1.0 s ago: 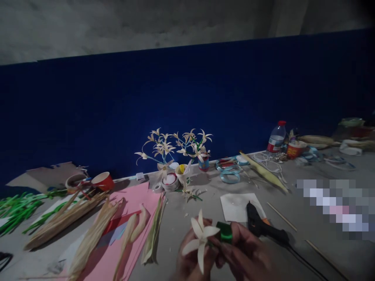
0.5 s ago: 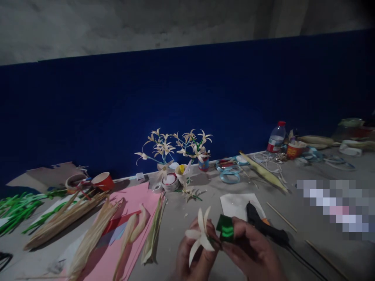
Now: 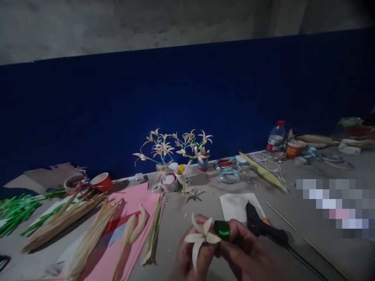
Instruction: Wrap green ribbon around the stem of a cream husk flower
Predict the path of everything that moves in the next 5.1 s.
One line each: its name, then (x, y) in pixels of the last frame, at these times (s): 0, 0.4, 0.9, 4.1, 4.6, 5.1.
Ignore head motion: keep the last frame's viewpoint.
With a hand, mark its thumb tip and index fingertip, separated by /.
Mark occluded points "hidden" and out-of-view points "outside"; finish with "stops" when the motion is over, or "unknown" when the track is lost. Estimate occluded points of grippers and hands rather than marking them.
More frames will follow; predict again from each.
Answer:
green ribbon: (221, 229) (224, 229) (222, 230) (227, 230) (231, 229) (227, 231)
right hand: (221, 244)/(230, 248) (218, 240)/(230, 247) (221, 243)/(228, 246) (224, 242)/(227, 243) (222, 240)/(232, 248) (227, 249)/(231, 250)

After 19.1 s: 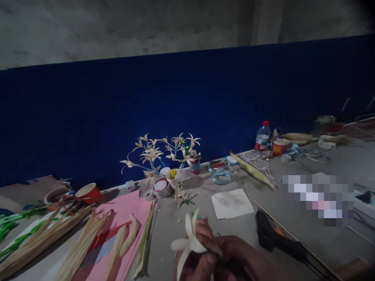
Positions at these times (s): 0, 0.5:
cream husk flower: (193, 236) (194, 219)

